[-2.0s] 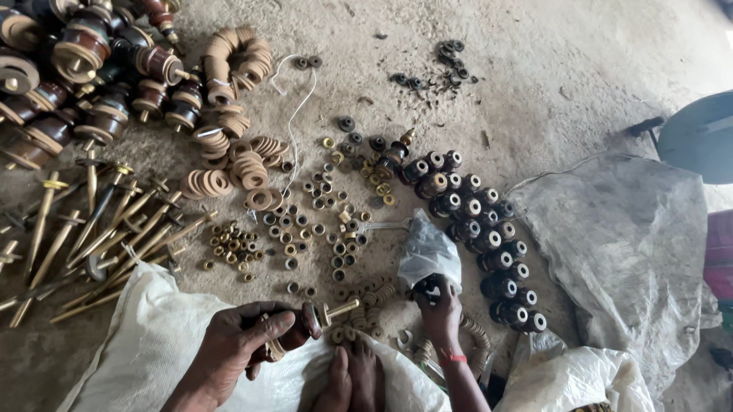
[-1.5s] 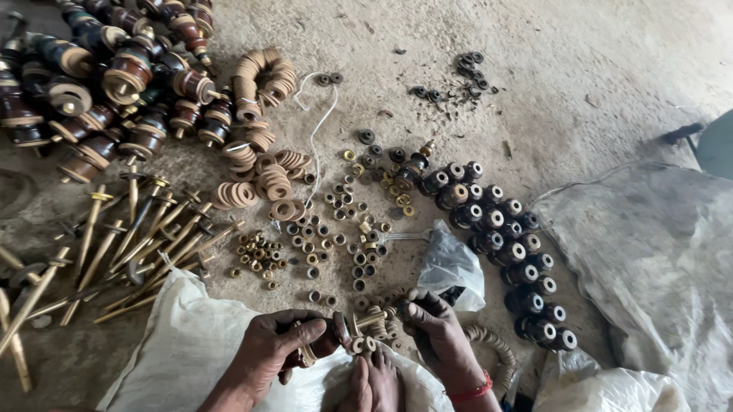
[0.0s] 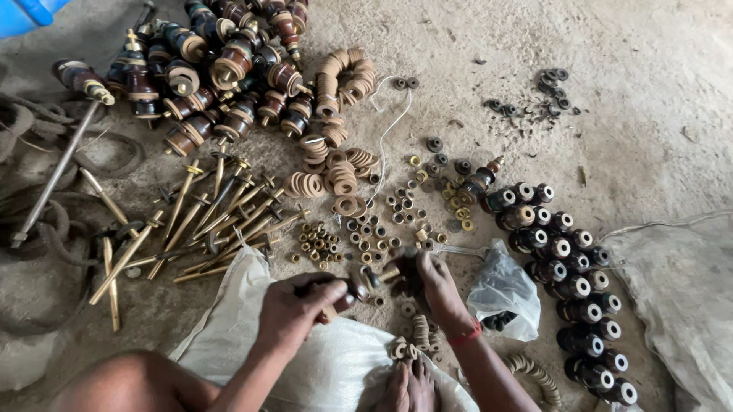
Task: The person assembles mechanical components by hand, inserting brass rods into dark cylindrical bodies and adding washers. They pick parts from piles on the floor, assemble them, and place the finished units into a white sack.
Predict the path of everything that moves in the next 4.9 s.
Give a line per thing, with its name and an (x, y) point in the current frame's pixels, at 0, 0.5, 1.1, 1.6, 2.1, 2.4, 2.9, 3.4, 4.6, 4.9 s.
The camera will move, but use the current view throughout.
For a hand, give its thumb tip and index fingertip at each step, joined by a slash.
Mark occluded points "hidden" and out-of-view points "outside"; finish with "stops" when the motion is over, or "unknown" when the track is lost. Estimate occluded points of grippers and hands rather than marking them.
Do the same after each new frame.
brown insulator assembly with brass rod: (347, 292) (327, 276) (318, 264) (344, 284) (351, 302) (355, 309) (354, 307) (358, 305) (82, 135) (101, 65)
brass rod: (109, 201) (109, 201) (109, 201) (109, 201) (109, 201) (109, 201) (109, 201) (109, 201) (95, 186) (92, 183)
left hand: (337, 291)/(335, 287) (312, 266)/(315, 267) (295, 261)/(304, 256) (327, 276)/(332, 275) (340, 294)/(342, 289) (345, 302)/(349, 295) (345, 299)/(348, 293) (347, 299)/(348, 294) (68, 124)/(58, 137) (131, 198)/(104, 210)
right hand: (409, 269)/(394, 266) (389, 255)/(382, 250) (342, 265)/(347, 265) (407, 276)/(405, 259) (412, 302)/(409, 283) (417, 287)/(416, 302) (436, 288)/(424, 276) (434, 288)/(421, 278) (432, 311)/(427, 302) (436, 307)/(431, 299)

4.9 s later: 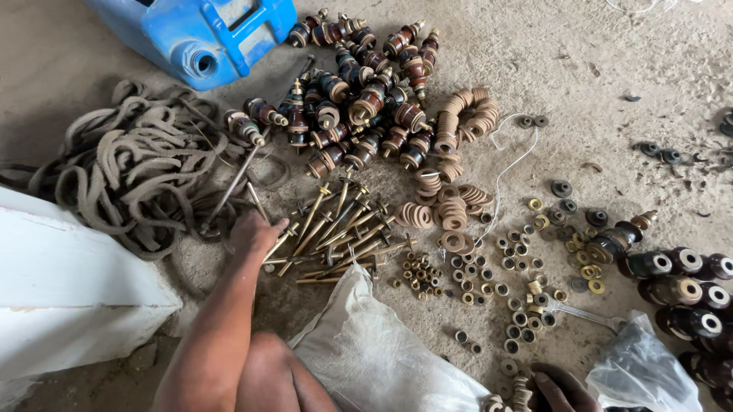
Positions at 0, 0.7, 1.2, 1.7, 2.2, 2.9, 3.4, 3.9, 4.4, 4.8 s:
brass rod: (259, 206) (381, 256) (435, 298) (441, 300) (452, 323) (452, 358) (497, 370) (451, 399) (407, 315) (407, 304)
dark ceramic insulator body: outside outside outside outside outside outside outside (526, 402) (411, 362) (408, 355)
tan cork washer: hidden hidden hidden (472, 264) (416, 369) (427, 386) (436, 400) (427, 396) hidden hidden
left hand: (279, 220)/(262, 227) (332, 276)/(348, 285) (404, 299)/(417, 325) (422, 311)/(425, 340) (420, 343)/(438, 348) (412, 362)/(421, 376) (464, 380)/(461, 399) (438, 340)/(472, 376) (401, 324)/(424, 350) (402, 319)/(415, 343)
right hand: (544, 376)/(538, 366) (554, 381)/(551, 371) (510, 318)/(510, 310) (484, 267)/(476, 261) (606, 403)/(590, 385) outside outside (545, 410)/(535, 355) (459, 240)/(466, 223) (463, 240)/(468, 240)

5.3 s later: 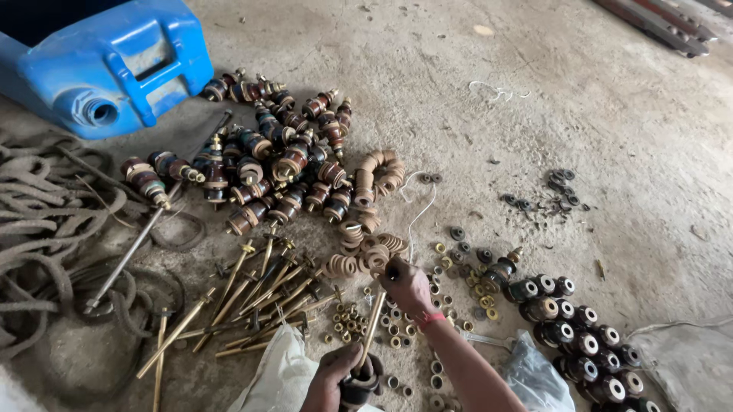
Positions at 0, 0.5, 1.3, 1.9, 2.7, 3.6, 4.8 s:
brass rod: (370, 332) (395, 356) (413, 384) (410, 377) (412, 400) outside (372, 362)
dark ceramic insulator body: (360, 381) (370, 400) outside (388, 405) outside outside (358, 389)
tan cork washer: (379, 261) (392, 370) outside outside hidden hidden hidden
left hand: (353, 346)/(363, 369) (364, 357)/(388, 356) (371, 367)/(406, 403) (399, 385)/(406, 378) (404, 402)/(406, 410) outside (365, 363)/(369, 375)
right hand: (383, 275)/(388, 265) (419, 374)/(418, 353) (426, 391)/(403, 361) (477, 370)/(460, 359) (460, 390)/(459, 389) outside (481, 331)/(482, 327)

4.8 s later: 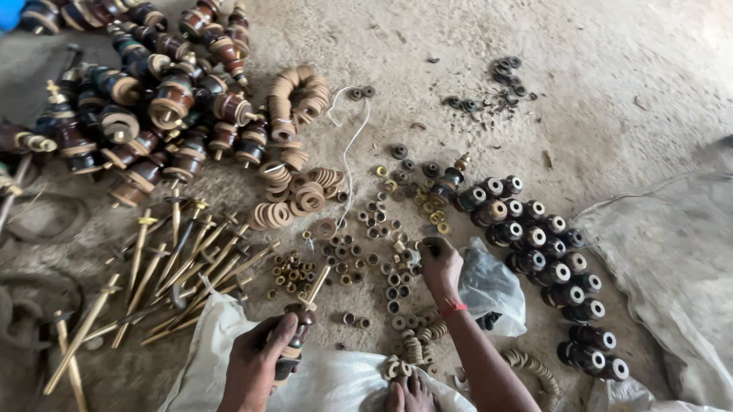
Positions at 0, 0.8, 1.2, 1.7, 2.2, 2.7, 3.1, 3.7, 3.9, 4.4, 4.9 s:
brass rod: (302, 311) (336, 322) (333, 316) (346, 333) (352, 352) (354, 382) (328, 322) (315, 311) (306, 306) (266, 294) (328, 330)
dark ceramic insulator body: (289, 343) (318, 352) (314, 347) (324, 362) (327, 374) (320, 395) (304, 339) (294, 338) (289, 333) (259, 330) (304, 350)
left hand: (291, 316)/(303, 323) (324, 329)/(331, 341) (318, 326)/(326, 333) (332, 340)/(344, 348) (341, 361)/(346, 359) outside/(351, 389) (317, 337)/(305, 340) (306, 322)/(304, 340) (282, 325)/(300, 322) (244, 311)/(269, 304) (314, 345)/(320, 337)
right hand: (424, 248)/(426, 242) (373, 295)/(371, 278) (396, 327)/(389, 315) (472, 312)/(473, 315) (404, 337)/(399, 311) (405, 380)/(391, 355) (360, 295)/(351, 281) (346, 285)/(340, 267) (335, 291)/(323, 262) (323, 294)/(323, 284) (381, 310)/(378, 291)

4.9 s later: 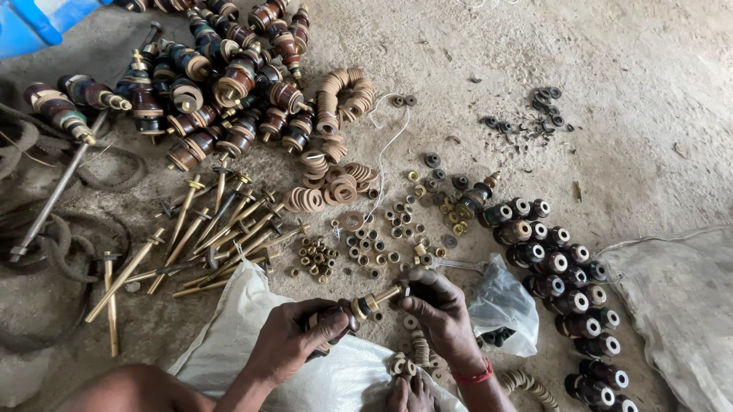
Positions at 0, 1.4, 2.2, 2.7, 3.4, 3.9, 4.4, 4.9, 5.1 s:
brass rod: (355, 310) (359, 316) (361, 328) (361, 328) (360, 328) (356, 326) (156, 185) (42, 181) (42, 181)
brass rod: (124, 275) (124, 275) (124, 275) (124, 275) (124, 275) (124, 275) (124, 275) (218, 309) (254, 322)
dark ceramic insulator body: (330, 325) (332, 330) (333, 333) (335, 335) (333, 334) (331, 333) (151, 203) (34, 176) (34, 176)
left hand: (341, 320)/(345, 317) (350, 324)/(347, 326) (349, 351)/(341, 332) (352, 350)/(339, 330) (353, 343)/(344, 332) (353, 342)/(343, 337) (156, 185)/(147, 202) (171, 237)/(162, 199) (153, 220)/(137, 227)
right hand: (407, 300)/(407, 281) (408, 305)/(404, 285) (409, 319)/(403, 304) (421, 310)/(413, 307) (410, 314)/(403, 292) (407, 305)/(396, 293) (415, 311)/(407, 309) (437, 328)/(429, 324) (435, 333)/(427, 327)

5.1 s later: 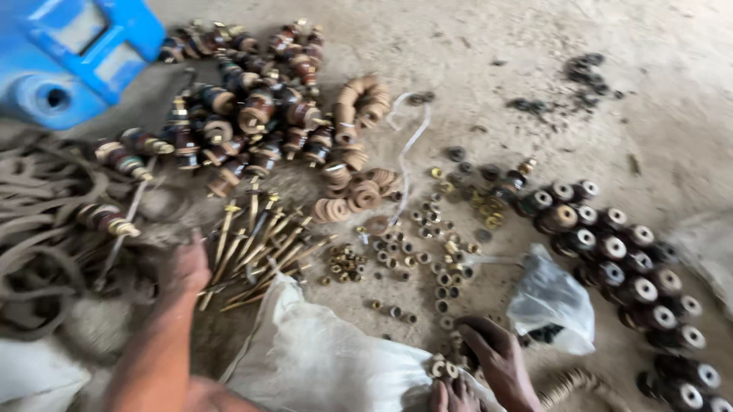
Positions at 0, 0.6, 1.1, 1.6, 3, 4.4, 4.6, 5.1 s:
brass rod: (284, 329) (383, 361) (363, 283) (367, 284) (418, 335) (332, 270) (354, 282) (380, 328)
dark ceramic insulator body: (674, 393) (674, 393) (674, 393) (674, 393) (589, 336) (323, 322) (340, 323) (343, 361)
tan cork washer: hidden hidden hidden hidden hidden (377, 214) (391, 243) (362, 340)
left hand: (202, 243)/(193, 250) (361, 348)/(367, 344) (347, 297)/(352, 325) (346, 294)/(352, 316) (391, 350)/(394, 364) (323, 294)/(338, 292) (341, 301)/(355, 299) (341, 320)/(378, 305)
right hand: (467, 334)/(460, 328) (419, 346)/(407, 352) (405, 251)/(403, 242) (392, 253)/(386, 241) (575, 362)/(576, 325) (382, 213)/(383, 212) (407, 239)/(398, 233) (452, 257)/(448, 223)

